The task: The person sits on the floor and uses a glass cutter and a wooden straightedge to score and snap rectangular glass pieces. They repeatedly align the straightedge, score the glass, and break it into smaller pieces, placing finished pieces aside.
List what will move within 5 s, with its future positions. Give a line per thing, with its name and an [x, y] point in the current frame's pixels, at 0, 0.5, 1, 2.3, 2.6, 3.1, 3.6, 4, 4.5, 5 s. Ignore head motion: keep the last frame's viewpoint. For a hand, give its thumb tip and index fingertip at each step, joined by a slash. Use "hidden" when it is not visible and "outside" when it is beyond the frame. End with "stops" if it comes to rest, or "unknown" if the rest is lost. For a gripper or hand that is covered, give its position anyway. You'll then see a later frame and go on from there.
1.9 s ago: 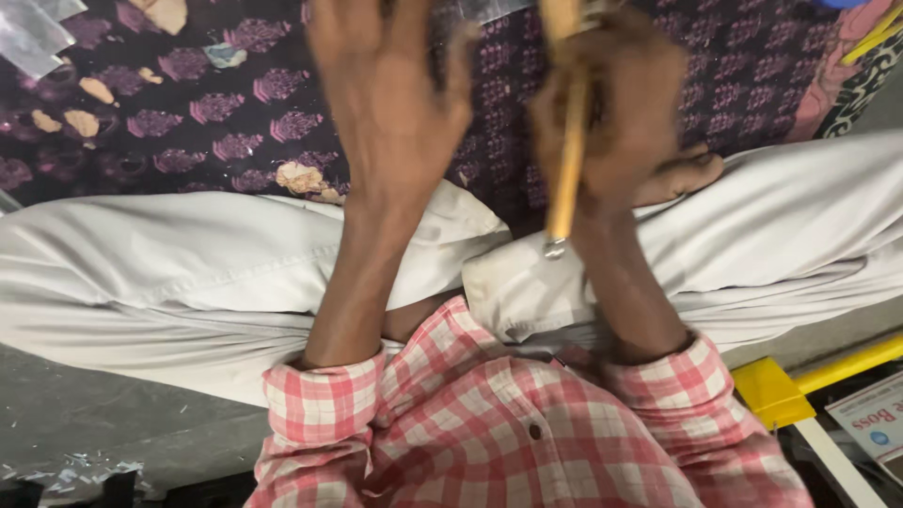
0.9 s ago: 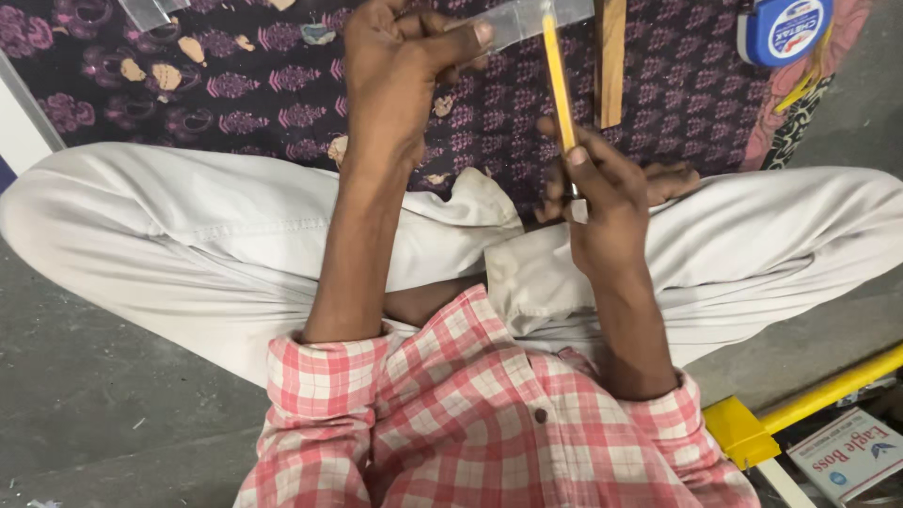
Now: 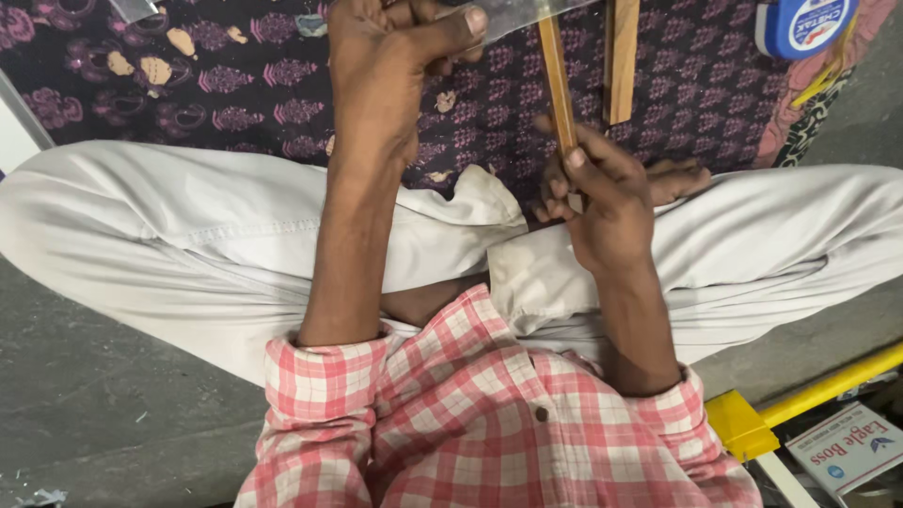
yellow glass cutter: [559, 96] [563, 92] [558, 99] [535, 108] [526, 107] [525, 109] [540, 105] [529, 106] stops
clear glass strip: [519, 13] [483, 19] hidden [511, 7] [517, 11] [524, 14] [528, 15] [533, 17] [523, 21] [527, 22]
left hand: [480, 14]/[447, 29] [481, 1]/[464, 1] unknown
right hand: [570, 143]/[541, 119] [572, 138]/[549, 117] [568, 137]/[546, 118] [544, 160]/[521, 128] [534, 160]/[508, 130] [538, 159]/[504, 127] [547, 157]/[513, 121] [548, 159]/[506, 126] [544, 160]/[502, 126] [541, 163]/[504, 125]

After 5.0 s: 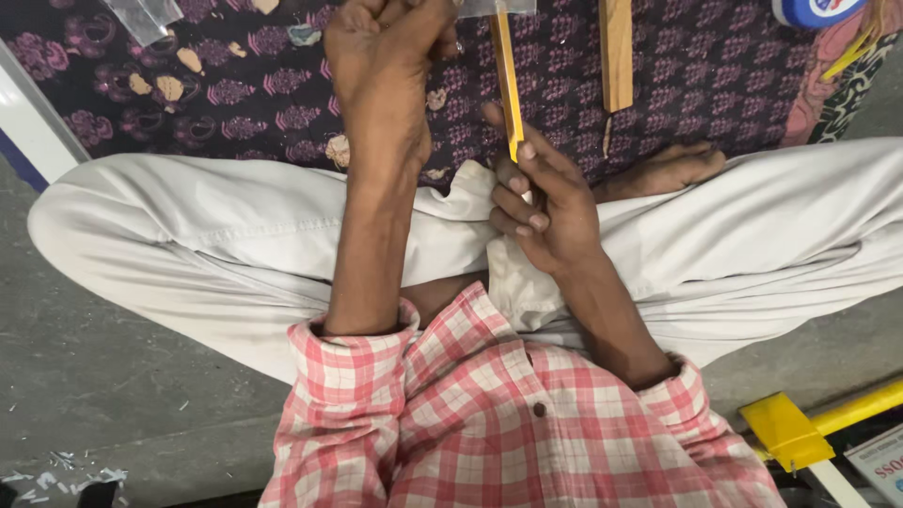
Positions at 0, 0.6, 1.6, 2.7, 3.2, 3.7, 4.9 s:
yellow glass cutter: [509, 96] [508, 94] [507, 90] [517, 84] [516, 140] stops
clear glass strip: [495, 7] [488, 6] [474, 16] [470, 1] [512, 55] [474, 43] outside
left hand: outside/[433, 22] outside/[432, 17] [453, 1]/[450, 4] [451, 24]/outside [505, 59]/[503, 53] [460, 36]/[459, 16] outside
right hand: [528, 152]/[493, 114] [528, 151]/[489, 116] [520, 148]/[491, 112] [528, 158]/[505, 127] [562, 162]/[575, 135] unknown

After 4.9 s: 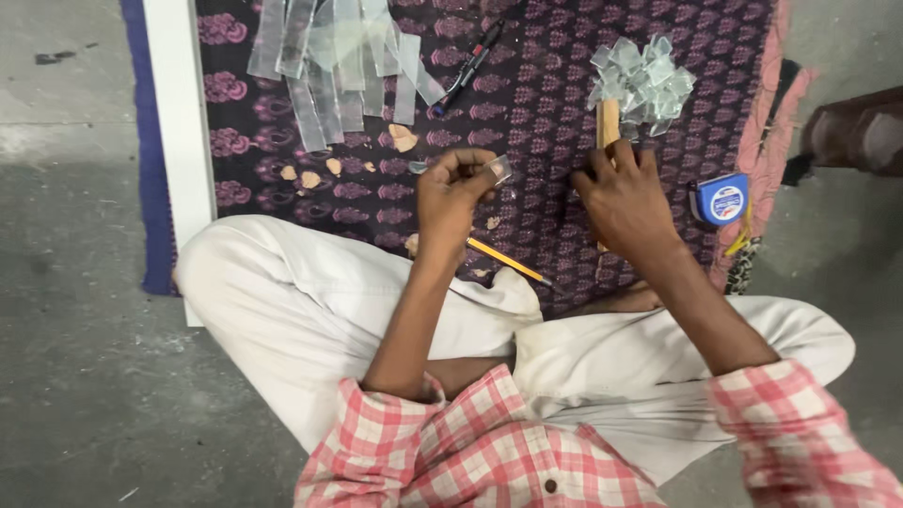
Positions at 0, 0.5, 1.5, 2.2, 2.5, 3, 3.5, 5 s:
yellow glass cutter: [505, 260] [505, 260] [505, 260] [500, 261] [502, 263] [517, 269] [526, 277] [518, 274]
wooden straightedge: [608, 130] [608, 130] [608, 130] [608, 130] [608, 130] [608, 130] [610, 173] [502, 204]
clear glass strip: [497, 171] [555, 180] hidden hidden hidden hidden hidden hidden
clear glass strip: [353, 107] [353, 107] [353, 107] [353, 107] [350, 118] [503, 173] [530, 195] [530, 195]
left hand: [498, 170]/[492, 159] [537, 183]/[526, 162] [380, 139]/[342, 128] [370, 138]/[322, 113] [371, 142]/[334, 133] [485, 215]/[476, 180] [486, 205]/[483, 174] [503, 229]/[494, 158]
right hand: [595, 200]/[589, 187] [573, 174]/[553, 157] [638, 184]/[634, 189] [519, 285]/[530, 267] [519, 284]/[530, 269] [543, 286]/[554, 269] [582, 216]/[605, 205] [531, 290]/[541, 269]

